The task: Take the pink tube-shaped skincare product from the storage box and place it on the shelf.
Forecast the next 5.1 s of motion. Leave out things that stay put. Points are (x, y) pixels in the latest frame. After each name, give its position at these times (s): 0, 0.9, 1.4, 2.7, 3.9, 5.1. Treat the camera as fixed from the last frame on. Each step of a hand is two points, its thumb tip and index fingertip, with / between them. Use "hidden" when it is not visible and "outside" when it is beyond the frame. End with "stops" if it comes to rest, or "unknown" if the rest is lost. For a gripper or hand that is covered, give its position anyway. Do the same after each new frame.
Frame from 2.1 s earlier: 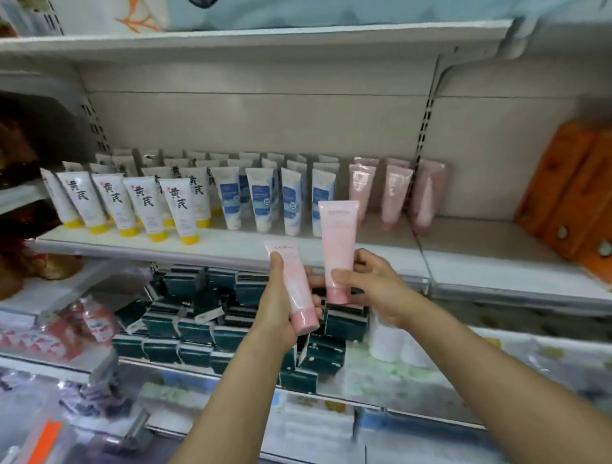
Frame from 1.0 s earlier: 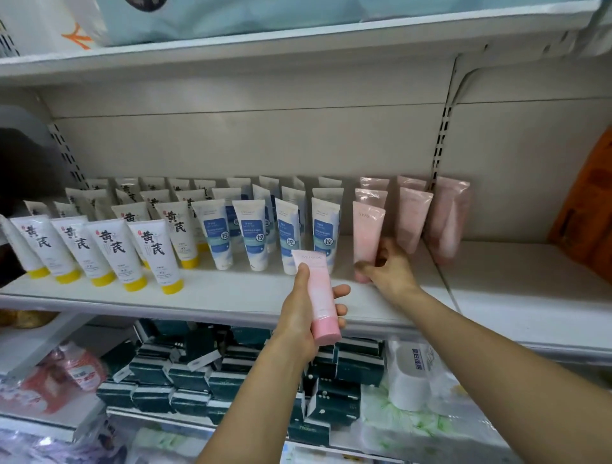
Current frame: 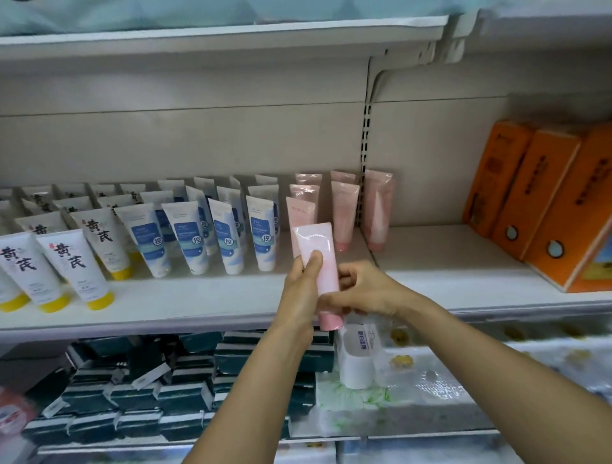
pink skincare tube: (323, 274) (340, 233) stops
left hand: (316, 252)/(323, 250) (289, 254)/(297, 252) (278, 262)/(287, 259) outside outside outside
right hand: (319, 302)/(321, 289) (333, 257)/(340, 235) (354, 262)/(359, 243) (69, 454)/outside outside outside

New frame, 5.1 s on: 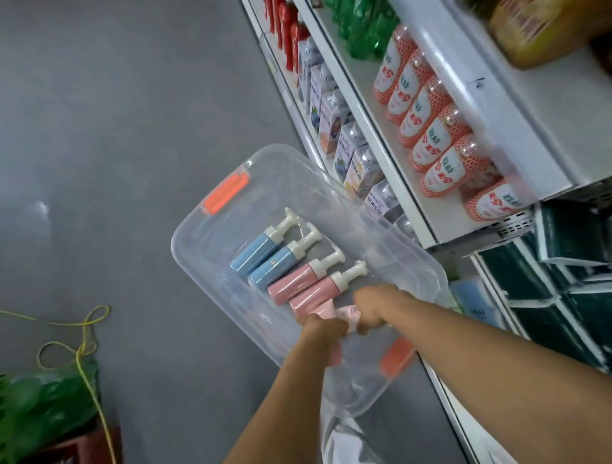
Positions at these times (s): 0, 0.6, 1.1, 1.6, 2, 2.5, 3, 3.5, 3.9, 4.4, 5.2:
pink skincare tube: (349, 317) (406, 331) hidden hidden hidden hidden hidden hidden hidden hidden hidden
pink skincare tube: (328, 330) (340, 346) outside hidden hidden hidden hidden hidden hidden hidden hidden
left hand: (347, 334)/(316, 319) (372, 359)/(366, 342) outside unknown
right hand: (360, 328)/(362, 308) (407, 351)/(426, 365) unknown

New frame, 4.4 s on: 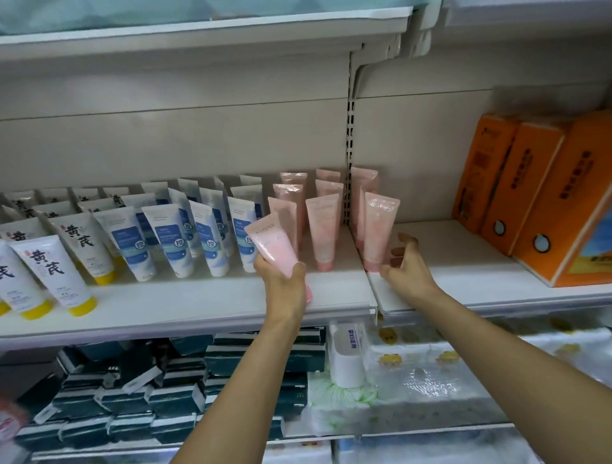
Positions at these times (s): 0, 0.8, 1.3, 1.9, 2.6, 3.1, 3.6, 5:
pink skincare tube: (281, 255) (295, 254) (287, 255) (285, 260) stops
left hand: (297, 265)/(268, 250) (301, 269)/(289, 246) (293, 278)/(281, 247) (255, 291)/(246, 280) (136, 409)/(146, 404) outside outside outside
right hand: (372, 263)/(399, 236) (289, 291)/(296, 276) (279, 293)/(282, 271) (321, 299)/(315, 284) (202, 396)/(184, 400) outside outside outside

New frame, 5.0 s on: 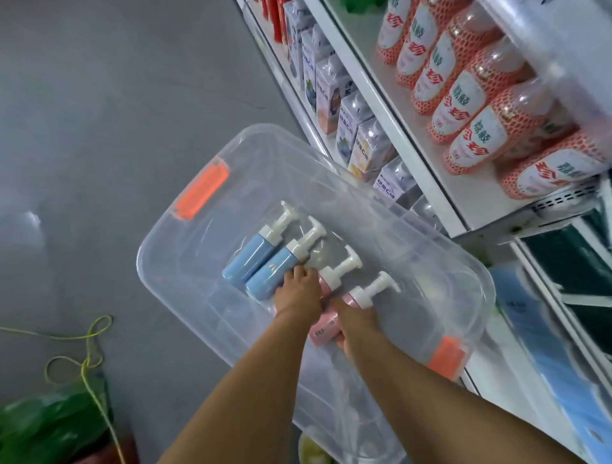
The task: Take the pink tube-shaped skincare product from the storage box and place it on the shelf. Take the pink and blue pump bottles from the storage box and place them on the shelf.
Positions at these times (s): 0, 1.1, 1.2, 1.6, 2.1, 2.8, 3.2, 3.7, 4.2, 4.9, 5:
pink pump bottle: (346, 311) outside hidden hidden hidden hidden hidden hidden hidden hidden hidden
pink pump bottle: (323, 284) outside outside hidden hidden hidden hidden hidden hidden hidden hidden
left hand: (327, 302)/(312, 274) outside/(375, 429) outside unknown
right hand: (328, 299)/(339, 307) outside/(390, 425) outside unknown

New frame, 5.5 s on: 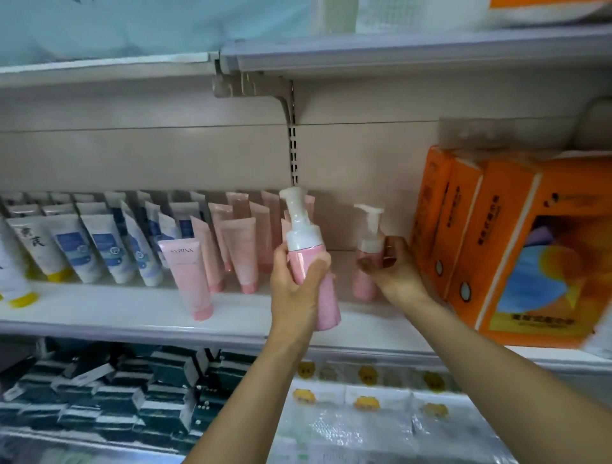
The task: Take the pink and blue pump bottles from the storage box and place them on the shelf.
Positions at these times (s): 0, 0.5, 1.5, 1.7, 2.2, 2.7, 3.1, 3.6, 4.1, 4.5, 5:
pink pump bottle: (368, 260) (351, 250) (340, 228) (346, 220) stops
pink pump bottle: (312, 271) (268, 270) (260, 267) (256, 266) (257, 290) (336, 277) (346, 247) (345, 248) (343, 245) (344, 252) (344, 252)
left hand: (325, 258)/(310, 244) (279, 246)/(256, 250) (270, 252)/(252, 253) (266, 252)/(252, 250) (233, 276)/(267, 274) (326, 261)/(335, 259) (360, 248)/(347, 239) (369, 257)/(335, 244) (368, 264)/(345, 251) (351, 282)/(338, 270) (222, 351)/(222, 343)
right hand: (357, 259)/(376, 245) (336, 251)/(352, 241) (333, 234)/(342, 220) (339, 241)/(351, 223) (360, 253)/(352, 245) (360, 263)/(353, 265) (363, 273)/(357, 262) (345, 264)/(342, 262) (344, 262)/(341, 256) (358, 270)/(354, 268) (246, 316)/(243, 330)

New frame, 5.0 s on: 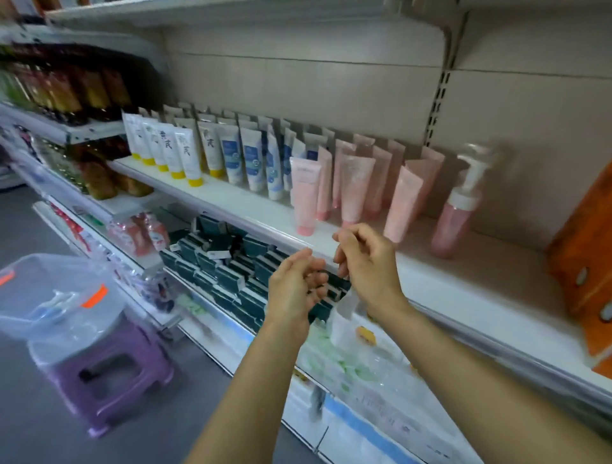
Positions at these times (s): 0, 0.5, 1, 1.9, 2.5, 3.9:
blue pump bottle: (40, 312) (40, 312) (40, 312) (40, 312) (36, 315) (29, 284)
blue pump bottle: (55, 314) (55, 314) (55, 314) (55, 314) (55, 314) (26, 268)
left hand: (314, 256)/(315, 251) (90, 284)/(96, 283) outside outside (20, 296)/(24, 300) (18, 251)/(36, 265)
right hand: (342, 234)/(335, 244) (144, 273)/(141, 278) (23, 291)/(14, 293) (9, 265)/(7, 269) (40, 303)/(37, 300) (35, 256)/(31, 256)

